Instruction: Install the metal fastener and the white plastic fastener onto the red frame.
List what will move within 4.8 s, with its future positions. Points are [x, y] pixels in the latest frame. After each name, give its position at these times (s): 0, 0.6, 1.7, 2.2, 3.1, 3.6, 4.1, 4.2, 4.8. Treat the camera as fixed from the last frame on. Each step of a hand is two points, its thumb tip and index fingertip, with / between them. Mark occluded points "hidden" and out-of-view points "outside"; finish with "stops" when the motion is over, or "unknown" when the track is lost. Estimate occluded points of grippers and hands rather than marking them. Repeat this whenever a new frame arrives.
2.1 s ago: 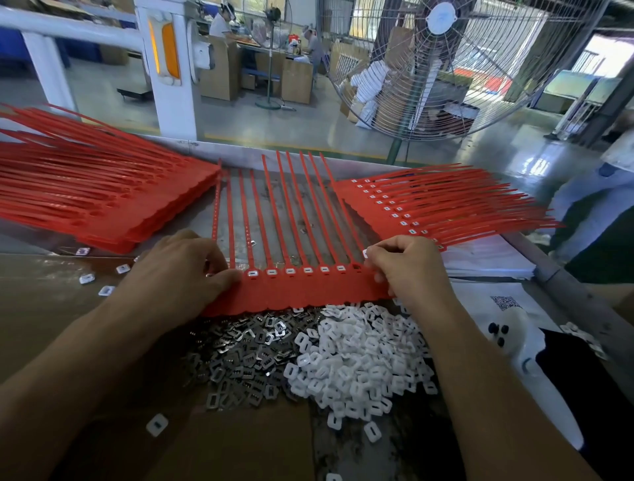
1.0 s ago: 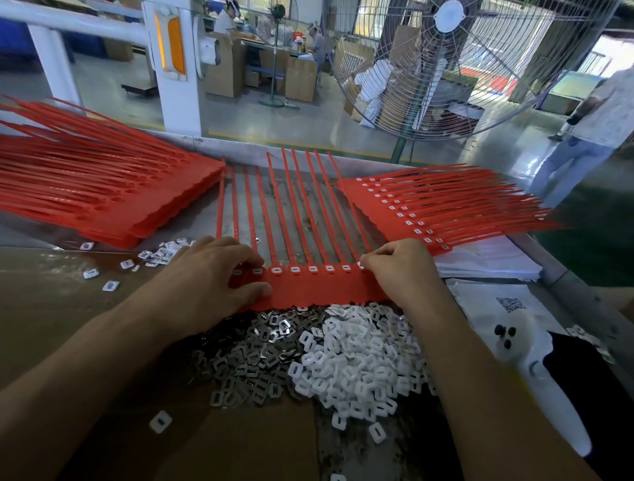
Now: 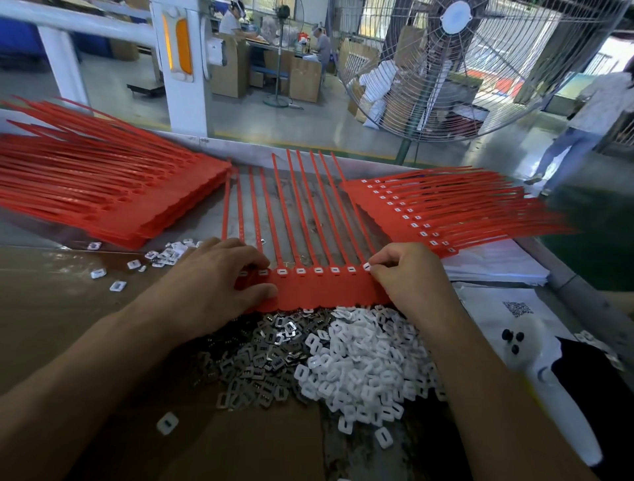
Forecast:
left hand: [278, 287]/[273, 262] [278, 287]/[274, 260] [279, 286]/[273, 259] [282, 285]/[276, 256] [270, 276]/[281, 266] [224, 255]/[226, 255] [237, 266]/[233, 266] [237, 266]/[233, 266] [250, 263]/[250, 259]
right hand: [376, 263]/[365, 265] [378, 265]/[366, 265] [381, 269]/[369, 270] [378, 267]/[368, 269] [329, 278]/[305, 262] [312, 280]/[281, 261] [305, 275]/[276, 264] [305, 281]/[279, 265] [342, 300]/[341, 297]

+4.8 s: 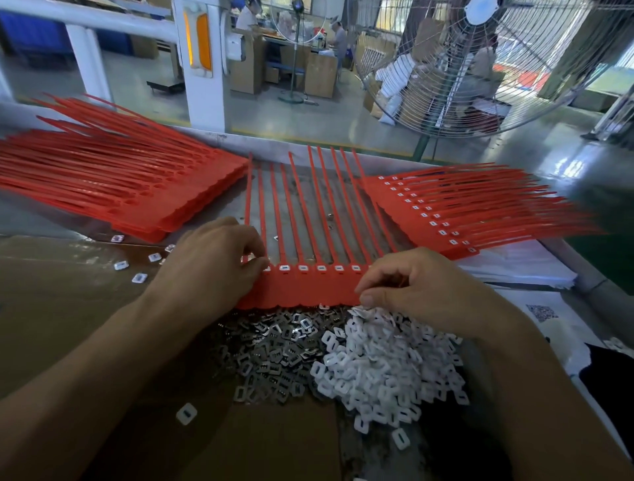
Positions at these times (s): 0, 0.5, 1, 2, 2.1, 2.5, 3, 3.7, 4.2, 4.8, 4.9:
white plastic fastener: hidden hidden [379, 310] [350, 291] [344, 291] [336, 287] [328, 293] [332, 307] [330, 304] [326, 296] [326, 290]
small metal fastener: hidden hidden hidden hidden hidden hidden hidden hidden [363, 308] [349, 304] [342, 290]
left hand: [267, 259]/[266, 255] [343, 331]/[341, 322] [351, 324]/[361, 316] [341, 304]/[343, 301] [344, 303]/[339, 296] [343, 301]/[337, 286] [328, 301]/[327, 291] [333, 315]/[331, 305] [334, 311]/[332, 301] [331, 301]/[327, 292] [329, 295]/[330, 284]
right hand: [358, 299]/[358, 296] [364, 318]/[362, 314] [374, 297]/[370, 298] [352, 295]/[354, 288] [346, 295]/[347, 287] [340, 294]/[338, 275] [345, 322]/[338, 313] [366, 317]/[363, 311] [366, 304]/[362, 308] [354, 302]/[350, 305] [347, 288]/[345, 295]

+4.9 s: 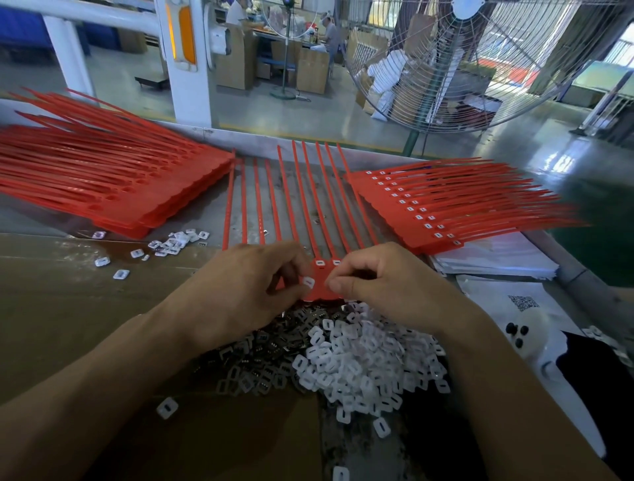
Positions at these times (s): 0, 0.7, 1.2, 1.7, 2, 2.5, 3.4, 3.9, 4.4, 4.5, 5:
white plastic fastener: [308, 283] [298, 260] [334, 245] [405, 239] [388, 255] [385, 259] stops
left hand: [311, 288]/[312, 277] [310, 269]/[302, 260] [276, 264]/[272, 247] [275, 279]/[263, 250] [277, 287]/[266, 251] stops
right hand: [330, 281]/[328, 288] [304, 256]/[303, 262] [339, 242]/[338, 244] [407, 235]/[402, 232] [390, 249]/[384, 250] [388, 252]/[379, 256] [388, 250]/[385, 260] [386, 253]/[384, 260] [380, 255]/[383, 259] [382, 255]/[384, 257] [392, 254]/[388, 262]

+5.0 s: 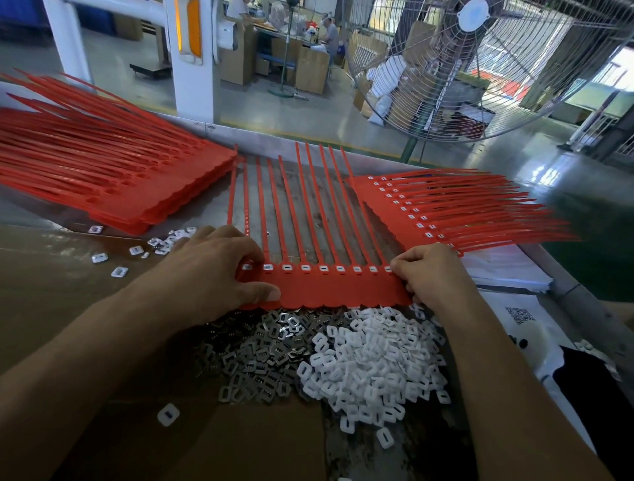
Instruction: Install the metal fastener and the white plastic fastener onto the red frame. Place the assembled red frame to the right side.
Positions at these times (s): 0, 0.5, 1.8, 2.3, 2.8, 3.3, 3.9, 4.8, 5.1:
red plastic frame of seal ties: [311, 257] [311, 257] [311, 257] [310, 257] [322, 254] [329, 237] [381, 175] [444, 217] [444, 214]
white plastic fastener: [373, 269] [373, 269] [373, 269] [372, 268] [384, 249] [398, 245] [423, 223] hidden hidden
white plastic fastener: [388, 269] [389, 269] hidden hidden [404, 241] [419, 240] [444, 230] hidden hidden
left hand: [284, 292]/[272, 256] [285, 292]/[271, 256] [282, 293]/[267, 261] [279, 315]/[271, 255] [289, 315]/[284, 244] [287, 305]/[282, 228] [277, 258]/[272, 208] [302, 271]/[306, 241] [294, 268]/[300, 240]
right hand: [394, 261]/[390, 269] [404, 260]/[389, 259] [401, 269]/[382, 271] [380, 259]/[390, 266] [390, 241]/[379, 246] [400, 239]/[391, 249] [423, 223]/[414, 236] [448, 243]/[464, 239] [440, 227]/[514, 195]

